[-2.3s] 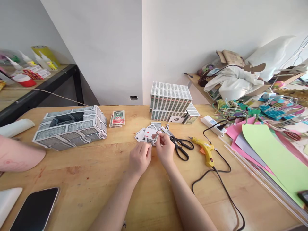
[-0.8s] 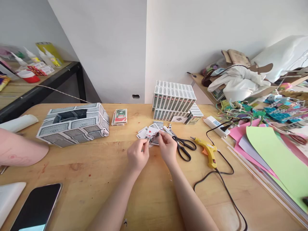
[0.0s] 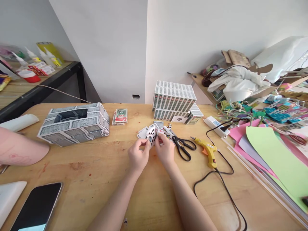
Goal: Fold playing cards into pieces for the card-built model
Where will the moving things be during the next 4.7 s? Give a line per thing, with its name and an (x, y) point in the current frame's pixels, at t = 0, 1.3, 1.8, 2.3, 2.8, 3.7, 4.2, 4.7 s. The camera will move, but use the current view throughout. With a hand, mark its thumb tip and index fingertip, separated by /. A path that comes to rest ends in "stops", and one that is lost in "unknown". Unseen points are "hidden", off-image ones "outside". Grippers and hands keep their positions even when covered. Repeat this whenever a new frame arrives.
ten of spades playing card: (152, 135) (151, 136) (151, 138) (149, 139) (142, 142) stops
left hand: (149, 142)/(149, 143) (148, 141)/(147, 142) (147, 140)/(145, 141) (146, 141)/(144, 143) (151, 144)/(148, 139) stops
right hand: (158, 138)/(155, 135) (158, 139)/(156, 139) (159, 132)/(151, 133) (154, 136)/(152, 142) (146, 144)/(149, 151) (146, 145)/(150, 153) (144, 145)/(150, 154) (147, 143)/(150, 152)

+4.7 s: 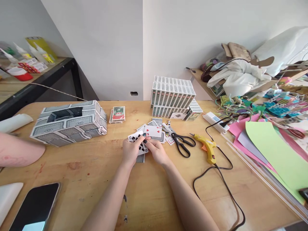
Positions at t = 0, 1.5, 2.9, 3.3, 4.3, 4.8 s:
ten of spades playing card: (139, 142) (140, 140) (147, 143) stops
left hand: (146, 135)/(146, 135) (140, 134)/(141, 132) (142, 138)/(143, 137) stops
right hand: (145, 141)/(148, 150) (147, 139)/(143, 136) (152, 137)/(151, 135) stops

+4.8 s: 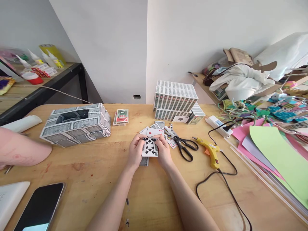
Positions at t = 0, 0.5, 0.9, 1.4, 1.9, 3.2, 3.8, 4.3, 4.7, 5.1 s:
ten of spades playing card: (150, 148) (149, 148) (145, 153) (141, 150) (142, 148) (145, 148) (144, 145) (153, 140) (157, 139) (153, 142)
left hand: (145, 142)/(147, 140) (143, 142)/(144, 142) (141, 144)/(142, 144) (139, 140)/(144, 139) (145, 138)/(143, 137) (146, 138)/(147, 139) (143, 136)/(143, 136) (149, 141)/(152, 139) (149, 142)/(153, 140) (148, 140)/(150, 140)
right hand: (155, 141)/(154, 139) (153, 142)/(153, 141) (152, 142)/(149, 145) (149, 144)/(147, 149) (145, 143)/(139, 140) (149, 141)/(150, 150) (148, 142)/(144, 143) (158, 138)/(153, 137) (163, 137)/(157, 136) (158, 139)/(153, 140)

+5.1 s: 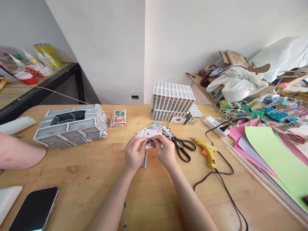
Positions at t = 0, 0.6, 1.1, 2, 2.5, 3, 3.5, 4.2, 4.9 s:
ten of spades playing card: (151, 143) (147, 147) (149, 139) (142, 143) (143, 146) (142, 145) stops
left hand: (145, 142)/(147, 141) (144, 139)/(144, 139) (146, 138)/(144, 137) (137, 140)/(139, 139) (137, 143)/(140, 140) (136, 143)/(138, 140) (137, 140)/(139, 142) (142, 140)/(142, 139) (143, 139)/(144, 140)
right hand: (156, 141)/(151, 141) (152, 142)/(150, 143) (153, 137)/(155, 141) (148, 141)/(148, 139) (149, 144)/(149, 143) (148, 143)/(147, 142) (147, 145)/(148, 145) (144, 142)/(143, 149) (144, 143)/(142, 149)

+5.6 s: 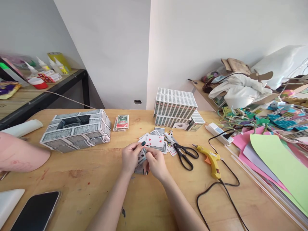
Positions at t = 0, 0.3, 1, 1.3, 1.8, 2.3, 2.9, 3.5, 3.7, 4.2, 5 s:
ten of spades playing card: (142, 156) (144, 151) (157, 147) (154, 148) (160, 148) (157, 148) (151, 146) (150, 149) (150, 151) (151, 151) (154, 148)
left hand: (144, 145)/(145, 146) (142, 142)/(144, 142) (150, 149)/(155, 146) (149, 148)/(151, 148) (152, 151)/(156, 147) (151, 150)/(154, 148) (147, 147)/(147, 146) (148, 147)/(150, 148) (147, 147)/(149, 148) (148, 146)/(149, 143) (148, 149)/(149, 143)
right hand: (146, 156)/(139, 154) (150, 147)/(146, 148) (163, 145)/(157, 142) (158, 146)/(154, 145) (166, 145)/(159, 143) (164, 146)/(157, 144) (156, 150)/(154, 146) (155, 149)/(149, 145) (155, 150)/(148, 147) (156, 148)/(151, 147) (162, 145)/(156, 145)

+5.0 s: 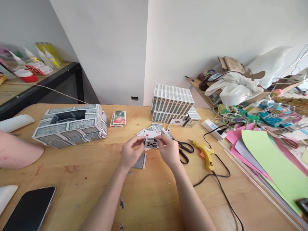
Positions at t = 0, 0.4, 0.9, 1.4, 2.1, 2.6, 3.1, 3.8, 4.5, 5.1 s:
left hand: (146, 144)/(147, 138) (148, 145)/(152, 142) (145, 146)/(151, 141) (147, 140)/(144, 136) (143, 140)/(143, 135) (143, 141)/(144, 139) (144, 142)/(146, 136) (147, 143)/(152, 137) (144, 143)/(148, 136) (144, 142)/(147, 132)

